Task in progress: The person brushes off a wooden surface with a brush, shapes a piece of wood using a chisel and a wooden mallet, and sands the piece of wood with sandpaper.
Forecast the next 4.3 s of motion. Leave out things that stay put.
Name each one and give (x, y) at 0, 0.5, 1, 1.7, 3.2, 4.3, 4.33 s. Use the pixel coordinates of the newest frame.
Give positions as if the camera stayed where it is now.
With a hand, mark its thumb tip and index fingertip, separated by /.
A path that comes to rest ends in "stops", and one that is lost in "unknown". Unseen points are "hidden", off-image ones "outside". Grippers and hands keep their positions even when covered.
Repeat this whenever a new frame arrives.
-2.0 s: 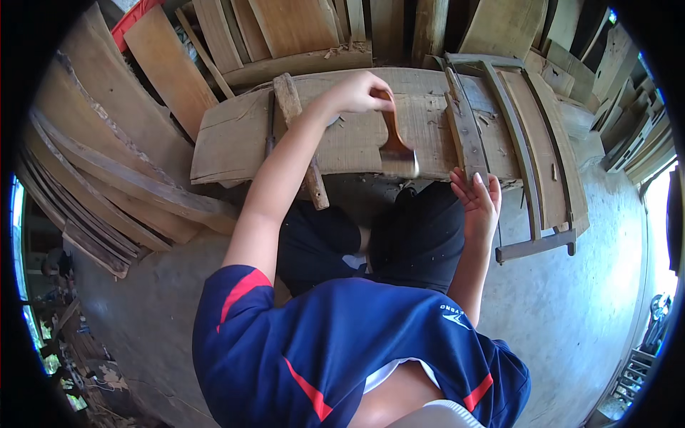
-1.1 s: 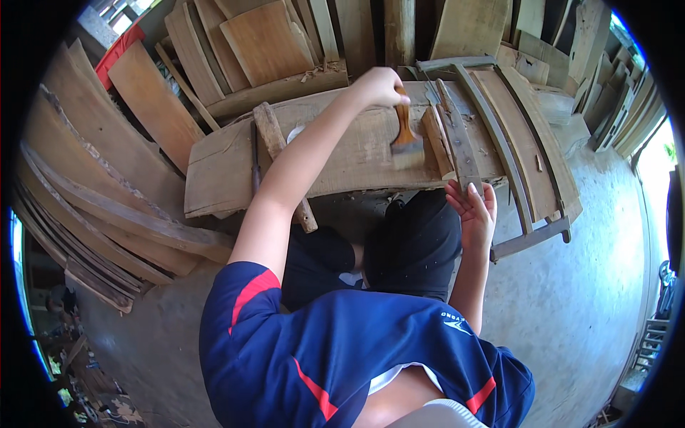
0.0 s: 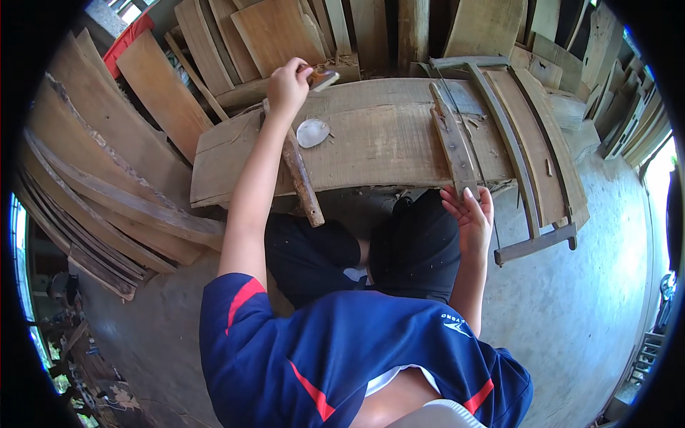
orange-handled paintbrush: (316, 78) (294, 98) (230, 125) (236, 161) stops
long dark-handled chisel: (260, 160) (260, 160) (260, 160) (260, 160) (354, 230) (362, 221) (361, 225)
flat notched wood piece: (454, 143) (431, 151) (416, 154) (417, 149) (428, 142) stops
left hand: (310, 67)/(304, 65) (284, 91)/(280, 88) (227, 143)/(226, 133) (251, 186)/(251, 178) (353, 251)/(361, 259) (373, 232)/(372, 240) (371, 237)/(371, 246)
right hand: (469, 190)/(468, 188) (451, 186)/(451, 186) (434, 189)/(432, 191) (431, 183)/(424, 186) (357, 195)/(368, 166) (370, 179)/(375, 156) (370, 182)/(374, 160)

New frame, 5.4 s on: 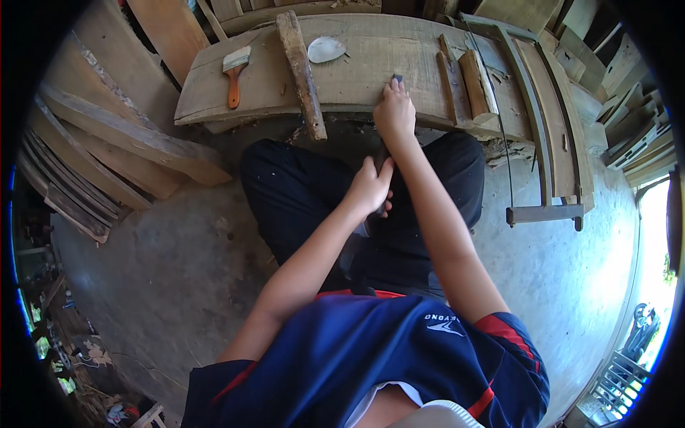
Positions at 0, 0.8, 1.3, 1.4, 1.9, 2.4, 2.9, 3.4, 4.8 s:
long dark-handled chisel: (382, 152) (372, 171) (372, 167) (377, 146) (374, 164) (375, 148) (366, 127) (245, 86) (246, 55)
left hand: (392, 159)/(385, 170) (380, 183)/(375, 192) (380, 178)/(379, 190) (387, 155)/(384, 169) (379, 186)/(375, 196) (374, 177)/(369, 184) (357, 171)/(353, 169) (249, 125)/(237, 117) unknown
right hand: (384, 101)/(387, 89) (376, 121)/(374, 109) (377, 115)/(375, 101) (381, 100)/(380, 91) (386, 124)/(386, 106) (380, 100)/(371, 83) unknown

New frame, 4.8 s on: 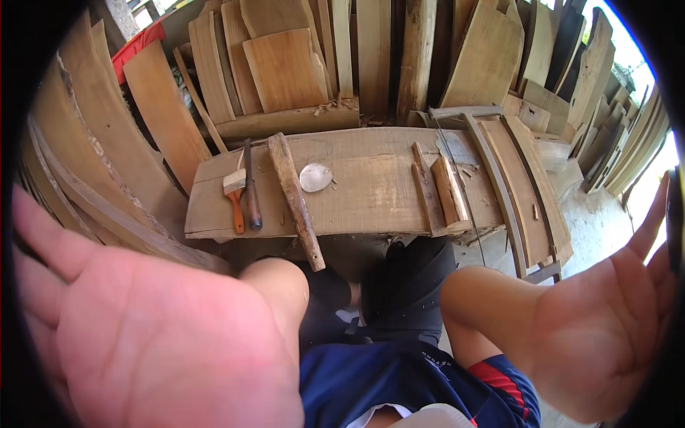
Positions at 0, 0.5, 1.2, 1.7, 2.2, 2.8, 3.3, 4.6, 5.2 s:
thick wooden mallet stick: (295, 200) (295, 200) (295, 200) (295, 200) (295, 200) (295, 200) (295, 200) (278, 183) (267, 188)
flat notched wood piece: (428, 190) (428, 190) (428, 190) (428, 190) (428, 190) (428, 190) (428, 190) (425, 198) (385, 195)

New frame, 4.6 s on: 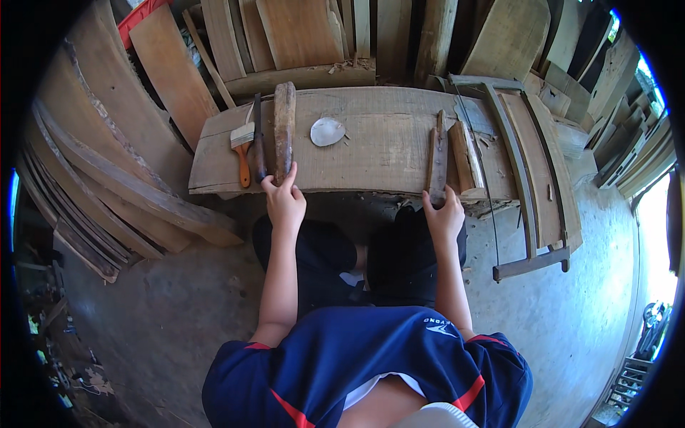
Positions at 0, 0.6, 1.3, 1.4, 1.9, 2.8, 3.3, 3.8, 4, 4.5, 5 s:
long dark-handled chisel: (258, 138) (258, 138) (257, 147) (256, 144) (271, 169) (371, 207) (374, 211) (367, 203) (364, 190) (350, 207) (332, 164)
flat notched wood piece: (438, 160) (397, 153) (391, 156) stops
left hand: (292, 189)/(294, 164) (297, 191)/(285, 165) (263, 163)/(251, 160) (267, 162)/(252, 160) (287, 218)/(294, 206) (370, 248)/(367, 240) (371, 253)/(367, 237) (370, 246)/(364, 232) (370, 235)/(366, 226) (358, 248)/(354, 235) (315, 187)/(303, 173)
right hand: (426, 192)/(447, 185) (397, 195)/(415, 176) (400, 207)/(422, 187) (402, 210)/(424, 189) (397, 211)/(402, 197) (347, 222)/(351, 223) (350, 228)/(353, 231) (346, 224)/(348, 224) (347, 211)/(352, 211) (354, 210)/(362, 216) (387, 191)/(403, 178)

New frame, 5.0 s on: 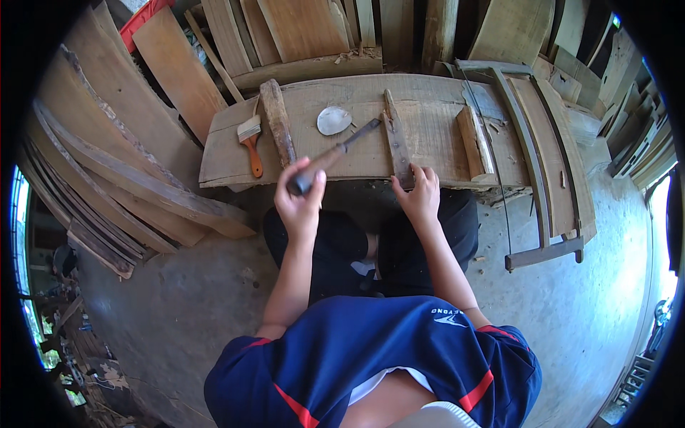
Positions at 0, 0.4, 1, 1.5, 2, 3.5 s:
long dark-handled chisel: (337, 151) (332, 94) (359, 85) (359, 81) (323, 96) (346, 94)
left hand: (322, 175)/(310, 162) (313, 56)/(305, 62) (359, 40)/(349, 46) (358, 34)/(348, 40) (292, 61)/(285, 68) (345, 49)/(330, 55)

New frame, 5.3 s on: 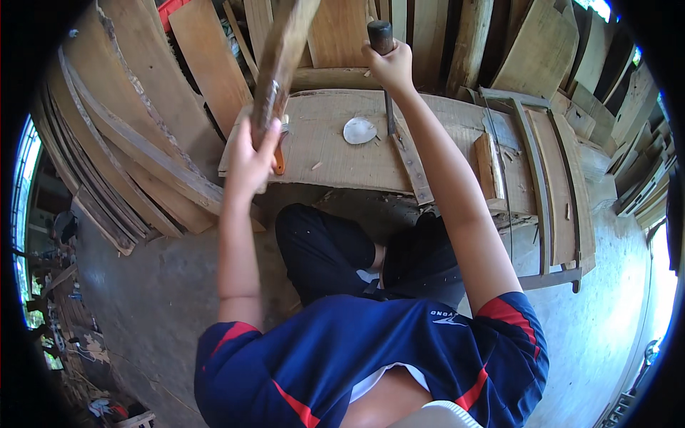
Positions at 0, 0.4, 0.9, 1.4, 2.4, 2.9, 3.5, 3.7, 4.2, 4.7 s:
long dark-handled chisel: (386, 91) (388, 93) (386, 98) (394, 92) (393, 93) (394, 96) (397, 96) stops
thick wooden mallet stick: (278, 73) (287, 58) (259, 32) (242, 24) (262, 33) (303, 42) (311, 48) (248, 9) outside (256, 18)
left hand: (282, 125)/(272, 128) (266, 103)/(251, 97) (253, 67)/(239, 68) (254, 46)/(243, 42) (272, 68)/(263, 58) (286, 75)/(275, 63) (273, 93)/(258, 96) (237, 38)/(234, 40) (243, 23)/(238, 22) (268, 37)/(260, 34)
right hand: (365, 46)/(373, 57) (368, 48)/(375, 57) (365, 52)/(375, 61) (378, 46)/(385, 59) (379, 50)/(386, 59) (380, 50)/(387, 59) (386, 50)/(391, 62) (387, 52)/(393, 61) stops

